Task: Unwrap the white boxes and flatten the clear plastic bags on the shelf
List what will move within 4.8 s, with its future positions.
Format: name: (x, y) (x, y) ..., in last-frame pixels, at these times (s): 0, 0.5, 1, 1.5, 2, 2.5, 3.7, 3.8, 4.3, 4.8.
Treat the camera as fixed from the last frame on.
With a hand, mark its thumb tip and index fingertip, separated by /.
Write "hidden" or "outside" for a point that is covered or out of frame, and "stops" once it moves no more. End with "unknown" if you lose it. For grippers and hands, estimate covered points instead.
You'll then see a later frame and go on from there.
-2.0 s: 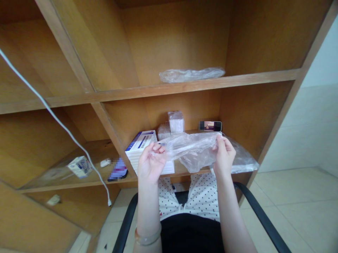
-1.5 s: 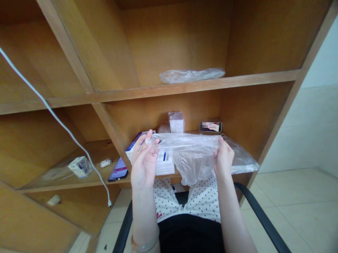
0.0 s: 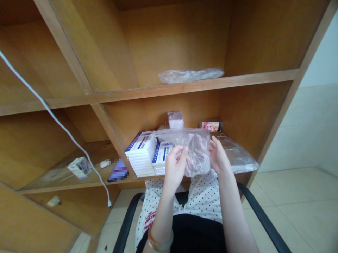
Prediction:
clear plastic bag: (194, 149) (189, 148) (191, 149) (189, 146) (189, 146) (203, 147) (205, 159) (205, 159) (205, 159) (219, 153)
left hand: (190, 149)/(189, 152) (176, 144)/(180, 146) (183, 146)/(181, 150) (170, 144)/(172, 146) (166, 144)/(170, 148) (166, 146)/(168, 153) (198, 162)/(205, 162) (199, 165)/(207, 162) (196, 173)/(206, 174) (204, 168)/(206, 161)
right hand: (212, 138)/(204, 140) (202, 143)/(199, 148) (205, 142)/(201, 143) (204, 146)/(205, 137) (207, 145)/(207, 138) (231, 140)/(234, 135) (227, 151)/(228, 145) (224, 154)/(223, 149) (224, 154)/(225, 145) (235, 148)/(247, 141)

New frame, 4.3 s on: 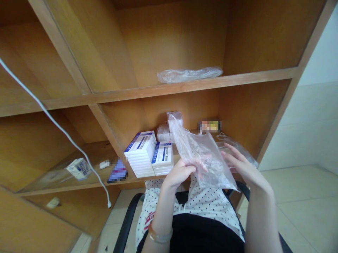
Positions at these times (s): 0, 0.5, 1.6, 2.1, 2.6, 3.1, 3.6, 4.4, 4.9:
clear plastic bag: (205, 159) (218, 152) (225, 154) (222, 156) (224, 159) (225, 157) (223, 156) (218, 157) (218, 157)
left hand: (195, 173)/(205, 174) (204, 168)/(205, 161) (218, 157)/(214, 149) (227, 165)/(217, 152) (221, 153)/(211, 146) (226, 158)/(218, 149) (228, 162)/(216, 148) (191, 127)/(189, 127) unknown
right hand: (223, 153)/(224, 144) (234, 147)/(247, 140) (240, 148)/(233, 143) (218, 148)/(217, 141) (222, 147)/(225, 142) (224, 145)/(224, 142) (222, 146)/(223, 141) (222, 146)/(223, 141) (225, 145)/(221, 142)

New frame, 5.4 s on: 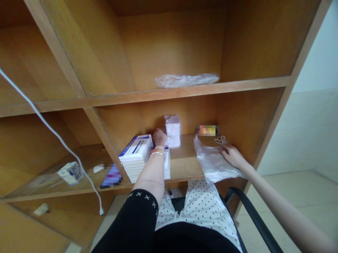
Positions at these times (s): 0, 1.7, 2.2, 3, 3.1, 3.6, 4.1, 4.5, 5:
clear plastic bag: (157, 136) (158, 123) (172, 140) (187, 156) (187, 156) (186, 159) (187, 161) (187, 162) (186, 169)
bundle of white and blue boxes: (157, 138) (158, 125) (171, 142) (187, 159) (186, 160) (184, 164) (186, 164) (186, 163) (183, 157)
left hand: (166, 133)/(162, 131) (157, 106)/(156, 108) (166, 119)/(165, 121) (186, 149)/(187, 151) (187, 149)/(187, 150) (187, 147)/(186, 143) (187, 160)/(191, 153) (188, 155)/(190, 159) (179, 167)/(178, 174)
right hand: (223, 150)/(220, 147) (222, 151)/(219, 147) (223, 150)/(219, 148) (223, 151)/(220, 149) (223, 151)/(220, 149) (211, 146)/(208, 140) (189, 158)/(180, 151) (191, 158)/(186, 159) (196, 156)/(194, 158)

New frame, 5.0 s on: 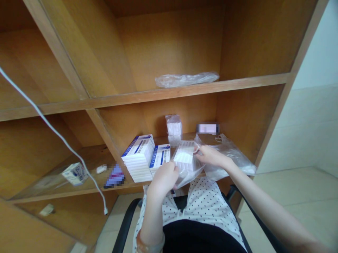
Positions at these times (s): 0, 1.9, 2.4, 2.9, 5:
clear plastic bag: (187, 167) (189, 166) (191, 169) (194, 171) (189, 153)
bundle of white and blue boxes: (184, 156) (184, 162) (188, 163) (192, 155) (158, 149)
left hand: (181, 166)/(180, 172) (192, 176)/(176, 168) (190, 178)/(181, 166) (195, 171)/(185, 155) (183, 171)/(180, 155)
right hand: (197, 155)/(195, 156) (177, 144)/(183, 140) (178, 156)/(183, 140) (186, 146)/(186, 136) (166, 143)/(167, 140)

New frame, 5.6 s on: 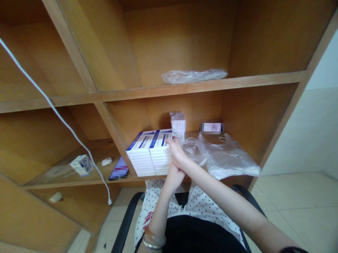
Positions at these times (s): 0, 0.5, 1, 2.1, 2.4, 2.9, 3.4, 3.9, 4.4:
clear plastic bag: (193, 150) (194, 145) (196, 136) (202, 155) (208, 165) (212, 171) (219, 165) (218, 157) (223, 146)
right hand: (167, 140)/(168, 136) (159, 146)/(169, 132) (193, 160)/(182, 148) (215, 149)/(207, 138) (209, 156)/(205, 150) (215, 159)/(215, 158) (226, 154)/(233, 153) (245, 150)/(257, 152) (245, 125)/(248, 127)

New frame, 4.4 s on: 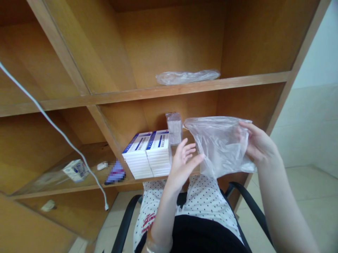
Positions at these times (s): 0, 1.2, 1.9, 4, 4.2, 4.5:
clear plastic bag: (218, 145) (208, 148) (208, 168) (222, 155) (225, 152) (224, 153)
left hand: (199, 156)/(190, 140) (187, 153)/(192, 148) (187, 147)/(194, 150) (209, 158)/(210, 162) (209, 157)/(191, 152) (215, 157)/(197, 144)
right hand: (238, 124)/(241, 126) (240, 123)/(247, 122) (209, 161)/(210, 157) (249, 152)/(250, 147) (255, 156)/(257, 152) (254, 165)/(256, 164)

